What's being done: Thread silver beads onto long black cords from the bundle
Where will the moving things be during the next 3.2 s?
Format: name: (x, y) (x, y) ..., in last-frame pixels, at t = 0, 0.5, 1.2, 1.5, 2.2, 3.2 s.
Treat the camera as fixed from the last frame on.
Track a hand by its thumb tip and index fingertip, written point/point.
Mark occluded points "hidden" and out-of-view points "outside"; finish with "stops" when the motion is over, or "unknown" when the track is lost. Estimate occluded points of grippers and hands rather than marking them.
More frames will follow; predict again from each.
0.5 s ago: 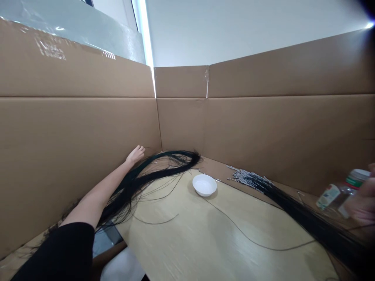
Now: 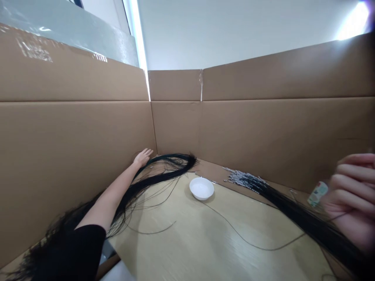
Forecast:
long black cord: hidden hidden (205, 206) (208, 221) (208, 272) outside
left hand: (154, 162)/(154, 157) (156, 141)/(154, 134) (209, 174)/(222, 171) (209, 194)/(221, 187) (210, 185)/(228, 198) (218, 228)/(210, 253)

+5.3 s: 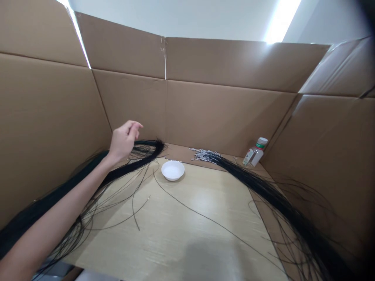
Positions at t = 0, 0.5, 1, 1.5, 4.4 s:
long black cord: (217, 224) (173, 203) (142, 196) (167, 211) outside
left hand: (138, 124)/(141, 127) (81, 109)/(94, 107) (139, 213)/(140, 230) (166, 234)/(173, 247) (238, 249)/(242, 256)

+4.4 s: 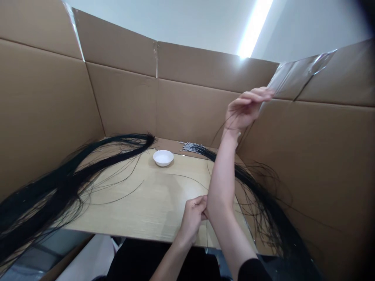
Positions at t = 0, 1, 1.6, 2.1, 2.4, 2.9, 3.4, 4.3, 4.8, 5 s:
long black cord: (207, 222) (198, 208) (206, 230) (197, 222) (194, 223) (193, 218) (185, 216) (184, 205) (183, 185) (182, 191)
left hand: (211, 196)/(215, 206) (208, 225)/(199, 231) (193, 231)/(195, 235) (179, 166)/(181, 171) (187, 158)/(192, 165) (186, 161)/(187, 169) (181, 160)/(183, 162) (184, 171)/(186, 172) (181, 164)/(181, 173) (183, 167)/(181, 173)

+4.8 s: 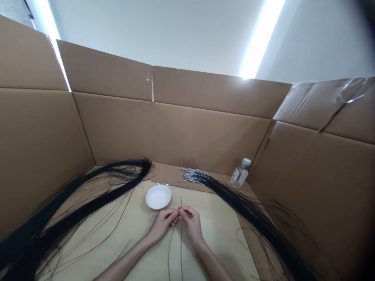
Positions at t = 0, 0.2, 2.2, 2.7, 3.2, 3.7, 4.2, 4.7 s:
long black cord: (181, 246) (180, 255) (176, 260) (182, 261) (188, 268) (194, 273) outside outside

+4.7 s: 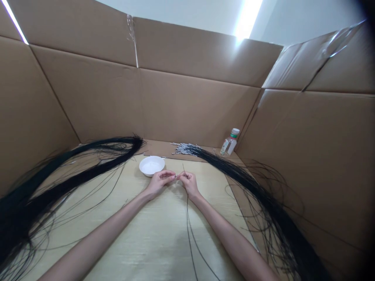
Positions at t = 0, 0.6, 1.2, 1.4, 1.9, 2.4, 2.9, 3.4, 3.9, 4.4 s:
long black cord: (189, 226) (189, 226) (188, 225) (186, 225) (186, 229) (185, 231) stops

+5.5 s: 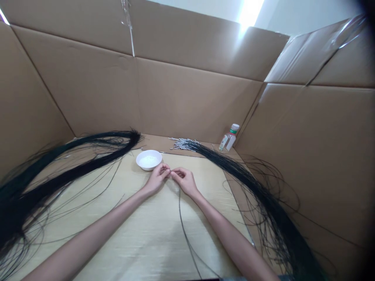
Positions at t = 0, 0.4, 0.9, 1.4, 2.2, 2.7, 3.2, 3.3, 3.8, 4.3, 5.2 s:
small silver bead: hidden hidden hidden (167, 155) (175, 168) stops
left hand: (170, 169)/(171, 167) (171, 168)/(170, 164) (155, 159)/(153, 156) (165, 156)/(167, 157) (173, 168)/(174, 167) stops
right hand: (171, 172)/(171, 173) (173, 170)/(172, 171) stops

